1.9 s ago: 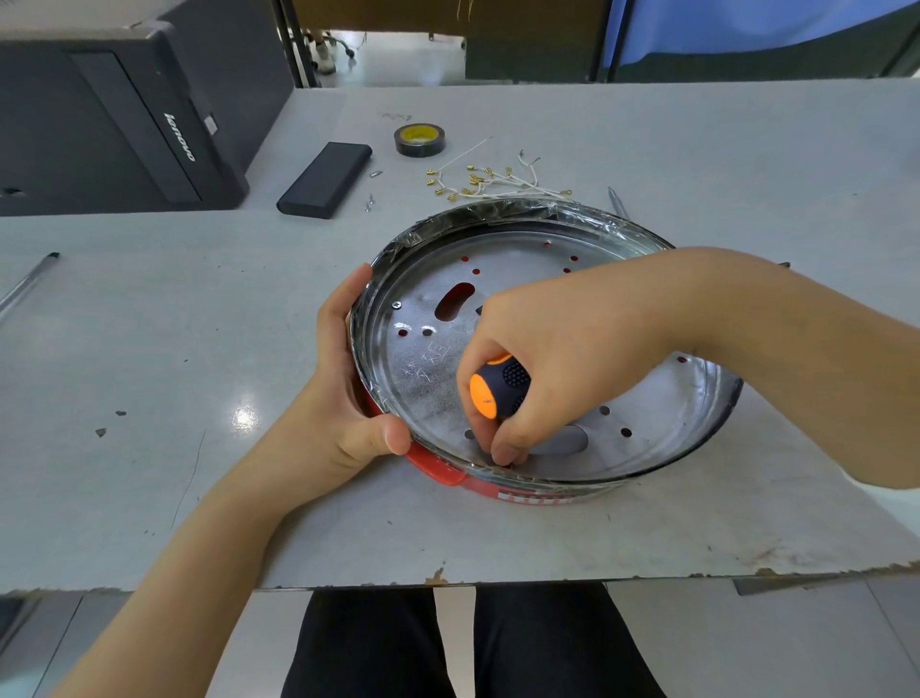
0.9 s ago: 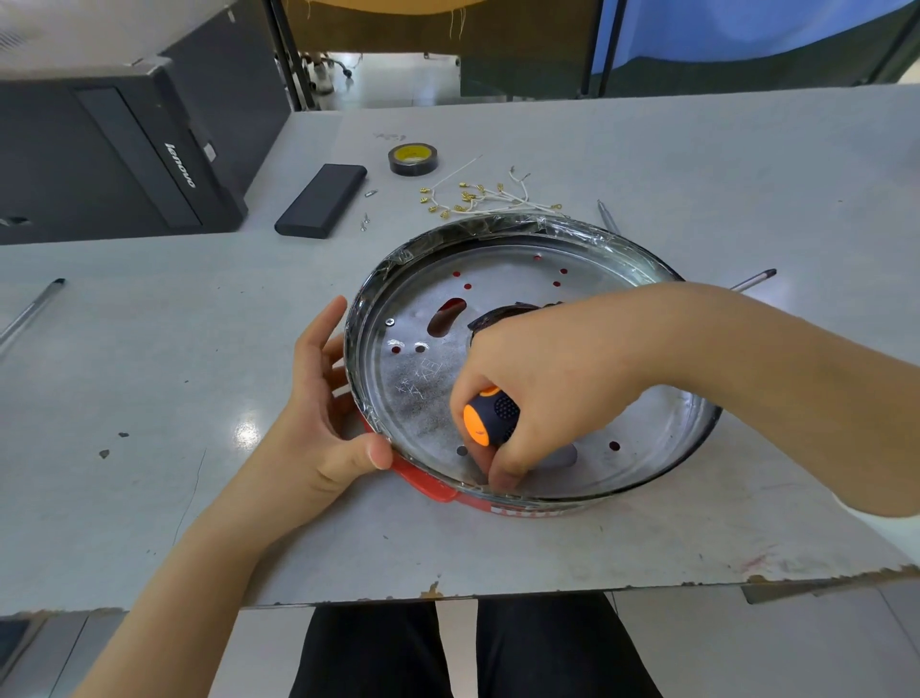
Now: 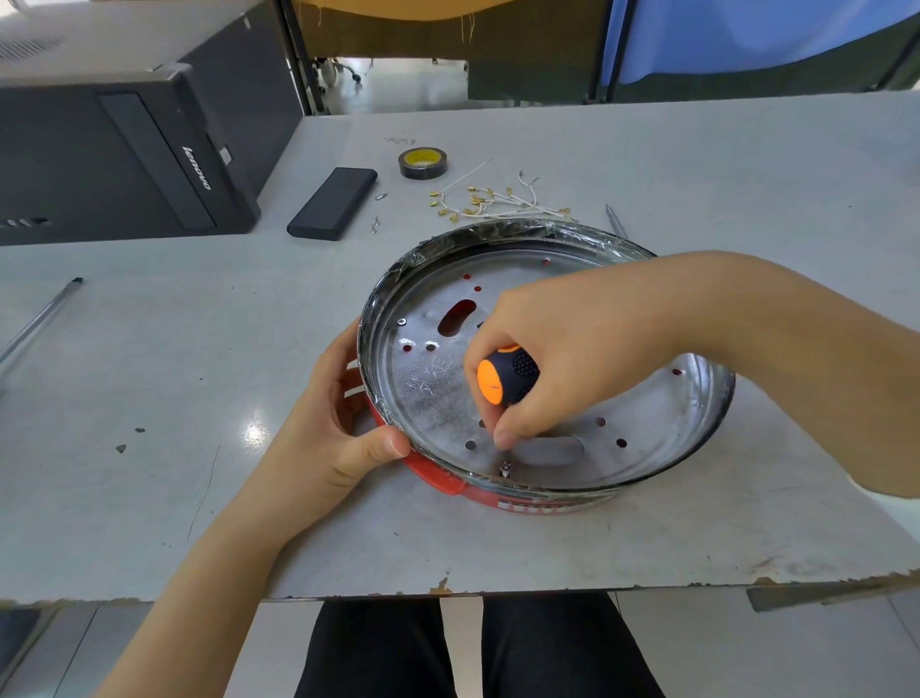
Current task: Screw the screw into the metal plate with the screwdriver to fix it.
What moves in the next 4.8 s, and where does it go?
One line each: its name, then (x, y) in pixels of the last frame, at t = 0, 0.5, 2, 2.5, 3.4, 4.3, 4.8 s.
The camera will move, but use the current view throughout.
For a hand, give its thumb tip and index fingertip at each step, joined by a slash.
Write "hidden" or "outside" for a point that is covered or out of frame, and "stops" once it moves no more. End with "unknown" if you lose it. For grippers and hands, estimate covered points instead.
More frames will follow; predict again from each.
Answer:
navy and orange screwdriver: (510, 374) (503, 405) (570, 107) (586, 75) (548, 83) (406, 139) (478, 142)
round metal plate with red base: (545, 364) (544, 365) (538, 371) (539, 373) (539, 375) (530, 382) (531, 376)
left hand: (418, 432)/(392, 315) (419, 432)/(392, 314) (435, 438)/(380, 315) (433, 443)/(381, 315) (432, 442)/(380, 314) stops
right hand: (476, 442)/(471, 388) (476, 459)/(477, 400) outside unknown

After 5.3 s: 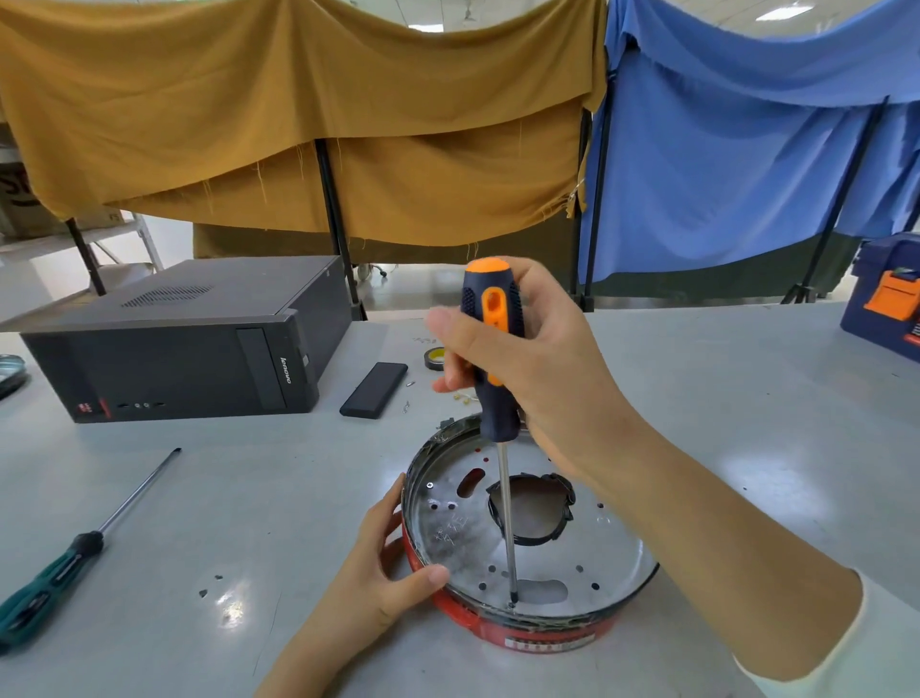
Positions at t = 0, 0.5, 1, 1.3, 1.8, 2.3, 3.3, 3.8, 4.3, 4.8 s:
navy and orange screwdriver: (500, 422) (548, 404) (558, 401) (553, 405) (539, 412) (504, 424) (480, 405) (487, 404) (481, 411) (479, 414)
small silver screw: (513, 604) (518, 614) (516, 615) (517, 615) (514, 620) (518, 613) (491, 563) (483, 560) (481, 565) (479, 566)
left hand: (456, 575)/(417, 473) (499, 572)/(515, 577) (519, 607)/(520, 606) (518, 603)/(527, 601) (514, 603)/(519, 594) (487, 554)/(511, 565) (428, 502)/(441, 449) stops
right hand: (431, 320)/(459, 287) (509, 317)/(513, 333) (531, 293)/(550, 327) (525, 302)/(543, 336) (510, 311)/(520, 341) (477, 314)/(456, 317) (448, 313)/(436, 298) (459, 296)/(431, 273) (415, 310)/(459, 309) (428, 314)/(446, 302)

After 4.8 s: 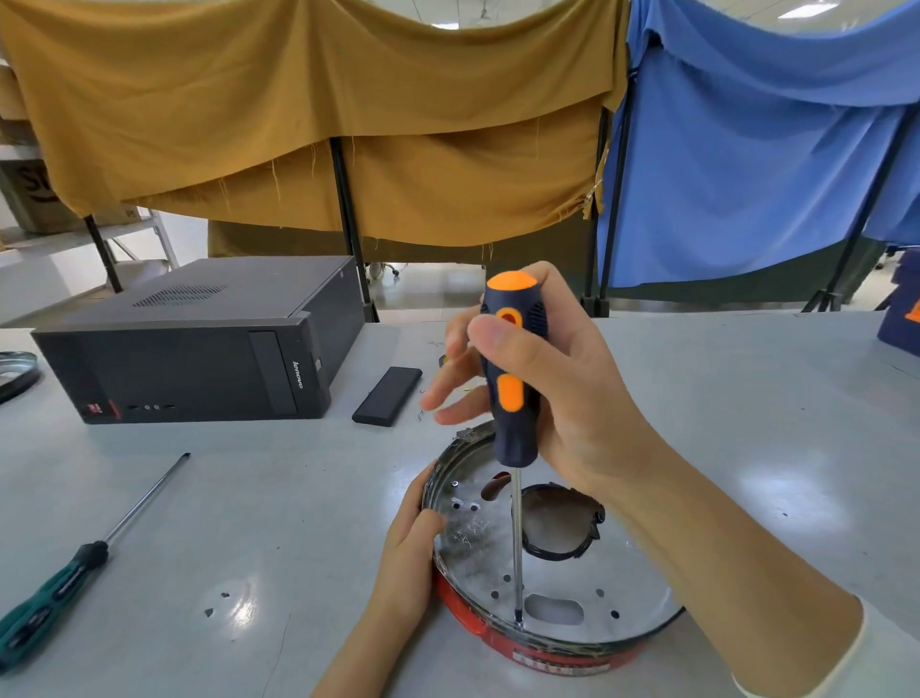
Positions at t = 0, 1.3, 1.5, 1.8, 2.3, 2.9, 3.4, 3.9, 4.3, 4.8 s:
right hand: (461, 330)/(479, 316) (477, 330)/(432, 327) (452, 335)/(486, 325) (486, 333)/(424, 328) (462, 338)/(413, 326) (459, 333)/(477, 349) (459, 315)/(479, 336) (455, 318)/(484, 334) (470, 318)/(504, 338) (472, 323)/(484, 359)

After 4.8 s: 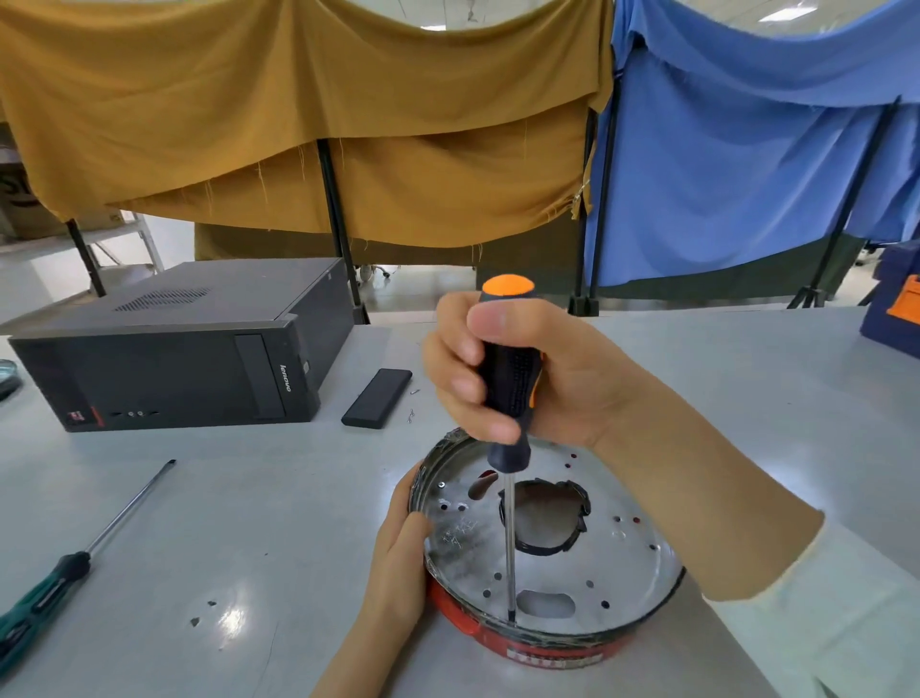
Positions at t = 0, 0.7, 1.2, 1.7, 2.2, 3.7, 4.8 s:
navy and orange screwdriver: (509, 450) (511, 435) (506, 434) (499, 443) (519, 427) (474, 429) (475, 422)
small silver screw: (512, 622) (512, 619) (516, 611) (518, 608) (521, 605) (494, 591) (481, 591)
left hand: (438, 511)/(443, 463) (436, 511)/(440, 464) (443, 511)/(439, 463) (438, 510)/(436, 462) (435, 514)/(437, 465) (431, 537)/(452, 464) (431, 535)/(435, 464)
right hand: (454, 322)/(467, 357) (449, 302)/(483, 348) (434, 312)/(473, 345) (429, 321)/(454, 346) (457, 293)/(491, 325) (413, 292)/(423, 320) (417, 284)/(439, 327)

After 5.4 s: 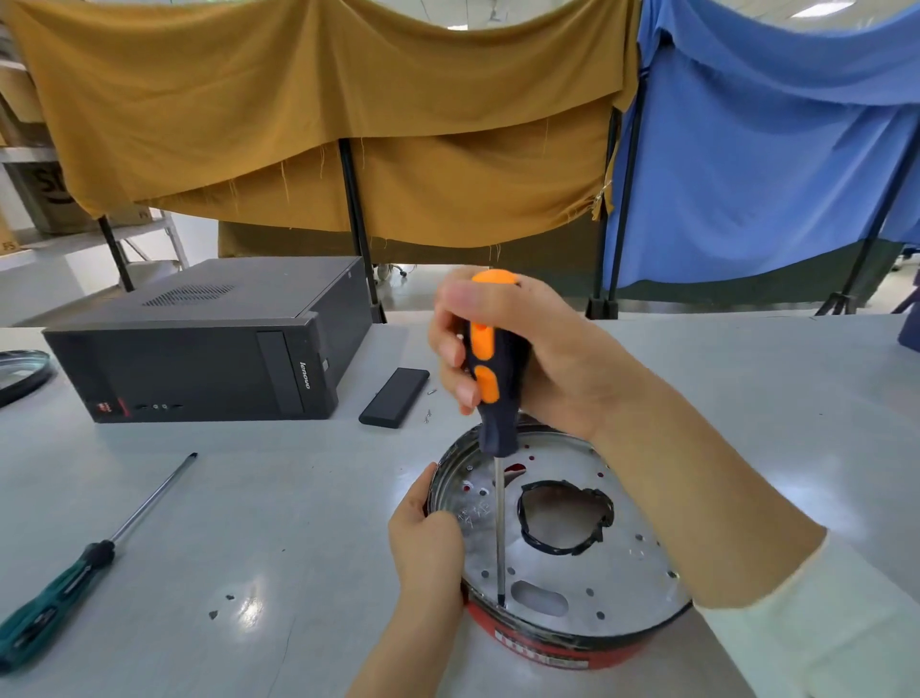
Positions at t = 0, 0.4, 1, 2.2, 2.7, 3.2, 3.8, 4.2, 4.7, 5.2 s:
navy and orange screwdriver: (499, 436) (509, 430) (507, 424) (506, 429) (519, 433) (502, 432) (501, 438) (500, 449) (510, 439) (494, 440)
right hand: (435, 308)/(456, 334) (461, 281)/(482, 329) (450, 288)/(477, 330) (450, 297)/(474, 330) (478, 284)/(502, 330) (443, 290)/(480, 337) (441, 297)/(470, 340) (435, 319)/(462, 354) (469, 285)/(488, 337) (426, 305)/(467, 350)

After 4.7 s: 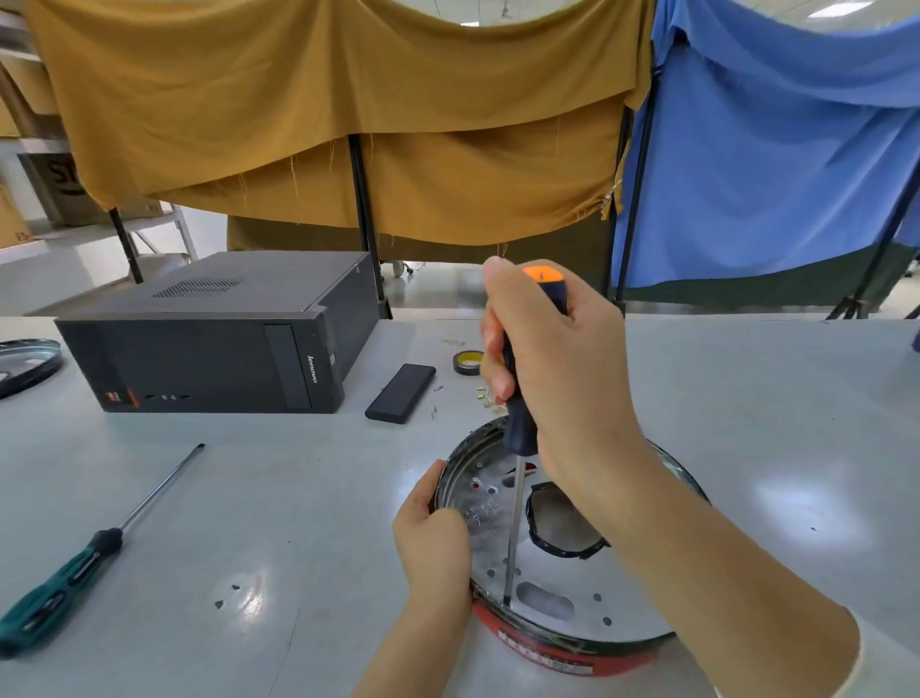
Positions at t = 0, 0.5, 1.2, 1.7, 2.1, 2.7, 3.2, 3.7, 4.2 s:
navy and orange screwdriver: (522, 435) (506, 436) (509, 435) (509, 446) (510, 433) (506, 423) (635, 316) (566, 420) (544, 464)
round metal plate with red base: (571, 543) (569, 543) (572, 544) (577, 549) (584, 553) (580, 552) (549, 560) (555, 567) (559, 574)
small silver screw: (506, 603) (507, 604) (506, 603) (505, 606) (503, 609) (440, 611) stops
left hand: (454, 539)/(447, 461) (452, 536)/(447, 461) (452, 536)/(449, 462) (456, 535)/(466, 463) (454, 537)/(459, 462) (457, 530)/(463, 461) (410, 537)/(432, 465) (436, 480)/(447, 454) (420, 415)/(422, 410)
right hand: (483, 279)/(502, 331) (440, 298)/(480, 344) (462, 289)/(488, 336) (453, 326)/(441, 348) (460, 302)/(498, 347) (435, 318)/(489, 360) (677, 195)/(609, 286) (548, 449)/(536, 425) (554, 499)/(520, 466)

